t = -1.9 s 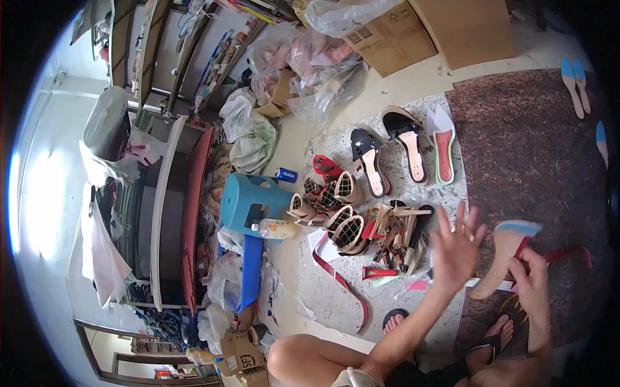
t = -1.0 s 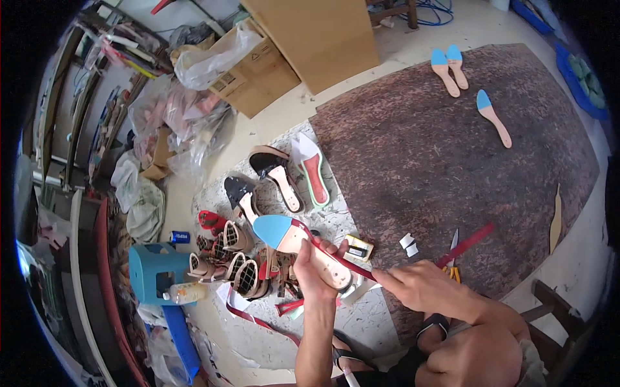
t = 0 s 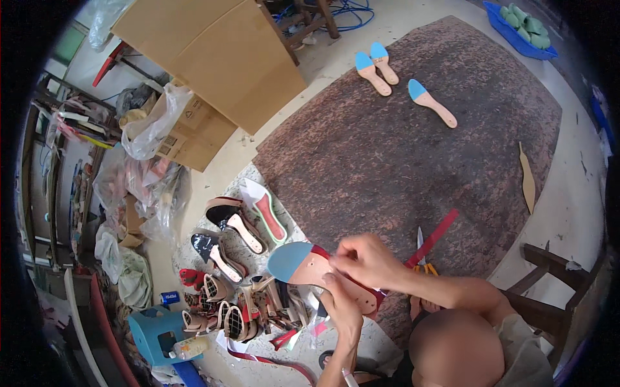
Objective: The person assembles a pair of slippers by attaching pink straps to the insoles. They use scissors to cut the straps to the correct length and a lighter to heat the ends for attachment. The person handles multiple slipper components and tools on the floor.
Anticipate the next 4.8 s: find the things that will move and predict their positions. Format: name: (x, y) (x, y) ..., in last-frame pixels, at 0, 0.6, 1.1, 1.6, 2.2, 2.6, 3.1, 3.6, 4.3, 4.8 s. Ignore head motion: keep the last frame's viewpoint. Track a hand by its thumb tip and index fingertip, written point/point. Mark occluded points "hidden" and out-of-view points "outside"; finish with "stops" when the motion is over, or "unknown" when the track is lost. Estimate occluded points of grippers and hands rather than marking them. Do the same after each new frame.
beige insole with blue toe: (322, 274) (306, 265) (308, 316) (297, 327) (323, 313) (323, 305) (323, 302) (312, 297) (275, 307) (292, 303)
long red-pink strap: (421, 252) (422, 252) (354, 279) (334, 273) (411, 264) (410, 261) (409, 261) (405, 261) (354, 305) (360, 273)
left hand: (325, 275)/(344, 278) (310, 271)/(319, 263) (298, 322)/(284, 320) (288, 321)/(304, 319) (308, 296)/(325, 297) (306, 289)/(324, 284) (319, 288)/(325, 286) (323, 292)/(329, 279) (277, 297)/(285, 299) (292, 295)/(303, 296)
right hand: (335, 261)/(343, 264) (354, 279)/(353, 268) (353, 303)/(364, 278) (342, 271)/(337, 275) (337, 303)/(341, 299) (335, 298)/(336, 296) (342, 300)/(344, 296) (331, 303)/(334, 294) (361, 307)/(375, 309) (379, 263)/(379, 269)

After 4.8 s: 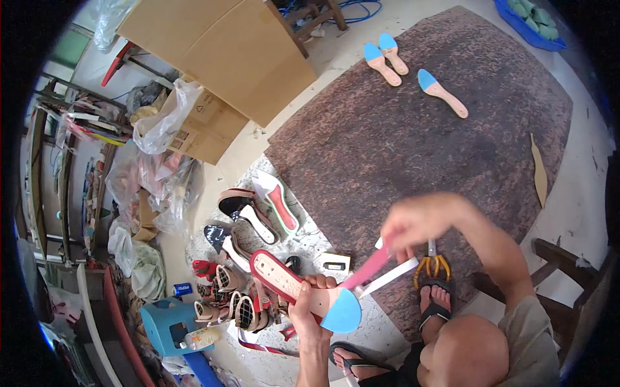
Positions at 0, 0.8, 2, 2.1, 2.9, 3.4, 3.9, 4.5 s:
beige insole with blue toe: (303, 290) (318, 259) (312, 237) (307, 231) (378, 224) (340, 246) (379, 242) (398, 257)
long red-pink strap: (373, 263) (395, 230) (394, 210) (398, 210) (390, 210) stops
orange-handled scissors: (432, 258) (431, 256) (380, 265) (387, 264) (473, 192) stops
left hand: (304, 283)/(314, 284) (316, 251)/(325, 249) (310, 226)/(321, 227) (308, 220)/(318, 223) (390, 220)/(389, 224) (349, 239)/(331, 231) (368, 234)/(383, 242) (407, 259)/(404, 256)
right hand: (391, 252)/(391, 257) (428, 271)/(441, 253) (367, 292)/(367, 257) (374, 289)/(372, 256) (421, 232)/(419, 229) (379, 252)/(377, 244) (392, 243)/(396, 241) (385, 204)/(384, 201)

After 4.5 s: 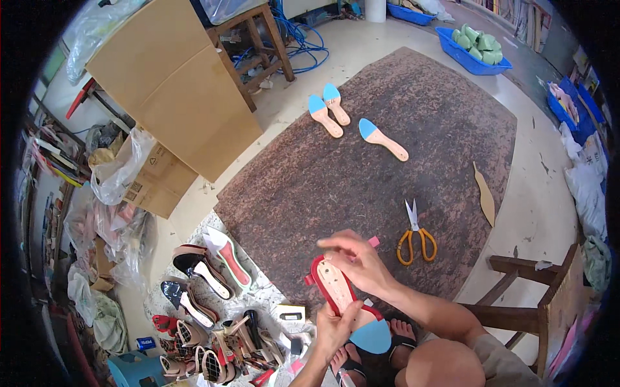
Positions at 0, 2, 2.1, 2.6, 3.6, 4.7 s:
beige insole with blue toe: (347, 304) (281, 288) (278, 290) (273, 296) (281, 264) (272, 254)
long red-pink strap: (372, 242) (372, 242) (372, 242) (372, 242) (372, 242) (342, 239)
left hand: (357, 304)/(354, 301) (257, 293)/(272, 271) (255, 291)/(269, 272) (260, 279)/(278, 294) (285, 264)/(291, 264) (260, 246)/(263, 243)
right hand: (327, 259)/(326, 256) (304, 297)/(309, 291) (303, 301)/(308, 294) (310, 312)/(316, 307) (336, 261)/(334, 243) (354, 242)/(353, 241)

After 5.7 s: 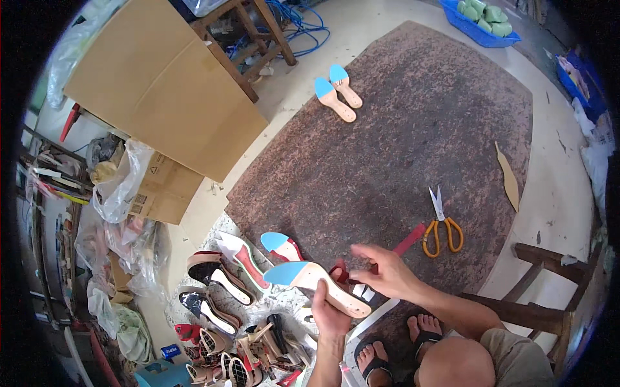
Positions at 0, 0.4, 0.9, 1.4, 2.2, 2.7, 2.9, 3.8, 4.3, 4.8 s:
beige insole with blue toe: (318, 283) (332, 295) (345, 314) (350, 313) (326, 324) (325, 330) (325, 325) (334, 322) (333, 316) (329, 292)
long red-pink strap: (402, 247) (387, 288) (394, 315) (401, 311) (427, 280) (429, 284) (424, 284) (409, 280) (410, 289) (408, 283)
left hand: (320, 281)/(339, 269) (347, 302)/(339, 286) (343, 303)/(358, 299) (353, 302)/(365, 298) (326, 318)/(325, 303) (332, 322)/(325, 313) (329, 317)/(326, 310) (328, 312)/(326, 303) (337, 306)/(323, 290) (256, 325)/(285, 286)
right hand: (355, 272)/(353, 250) (376, 271)/(370, 272) (362, 296)/(357, 297) (364, 296)/(361, 298) (349, 316)/(347, 309) (347, 322)/(347, 315) (349, 318)/(346, 312) (340, 307)/(347, 303) (346, 312)/(348, 305) (347, 294)/(348, 293)

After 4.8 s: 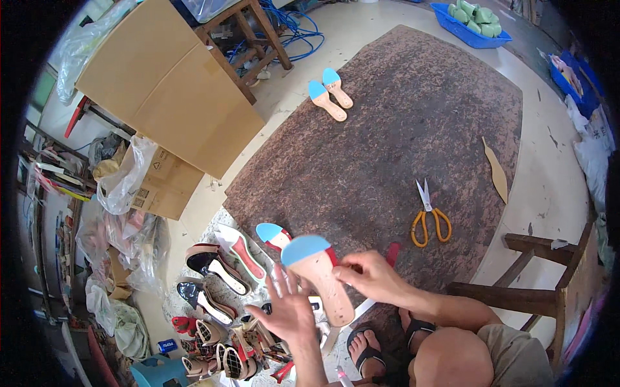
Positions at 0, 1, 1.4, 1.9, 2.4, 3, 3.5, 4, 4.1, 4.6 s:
beige insole with blue toe: (321, 276) (261, 278) (271, 276) (325, 269) (311, 276) (347, 308) (340, 335) (338, 322) stops
long red-pink strap: (391, 256) (325, 301) (325, 301) (366, 295) (366, 308) (362, 297) (366, 278) (345, 293) (345, 294) (343, 309)
left hand: (250, 305)/(279, 267) (259, 274)/(267, 269) (265, 273)/(281, 268) (328, 268)/(350, 278) (313, 278)/(335, 268) (343, 297)/(327, 275) (344, 333)/(347, 329) (316, 309)/(336, 306) stops
right hand: (336, 272)/(338, 273) (355, 313)/(336, 299) (337, 302)/(335, 285) (341, 266)/(349, 265) (340, 274)/(336, 236) (363, 299)/(354, 296) (364, 266)/(372, 265) (353, 292)/(353, 293) (356, 293)/(355, 292) (349, 313)/(356, 312)

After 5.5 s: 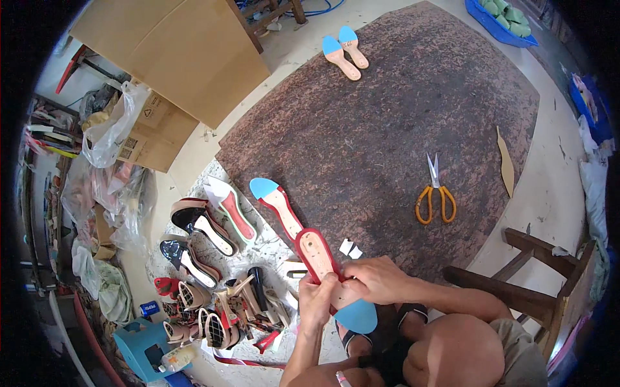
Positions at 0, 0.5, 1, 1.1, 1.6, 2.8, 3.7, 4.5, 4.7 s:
beige insole with blue toe: (332, 279) (328, 273) (289, 279) (287, 279) (290, 277) (289, 254) (301, 255) stops
long red-pink strap: (341, 277) (337, 265) (346, 284) (346, 283) (357, 288) (322, 242) (333, 241) (344, 256) (341, 259)
orange-handled scissors: (436, 188) (436, 188) (436, 188) (436, 188) (436, 188) (385, 263) (360, 277) (372, 283) (375, 269)
left hand: (327, 272)/(332, 270) (331, 274)/(338, 264) (286, 271)/(299, 271) (283, 272)/(295, 270) (286, 270)/(298, 266) (271, 252)/(292, 242) (281, 254)/(299, 236) (288, 246)/(309, 241) (289, 248)/(312, 246)
right hand: (349, 282)/(349, 277) (342, 281)/(342, 271) (363, 282)/(371, 286) (364, 286)/(373, 290) (367, 293)/(369, 295) (392, 278)/(382, 258) (352, 301)/(352, 269) (367, 306)/(366, 272) (372, 285)/(377, 256)

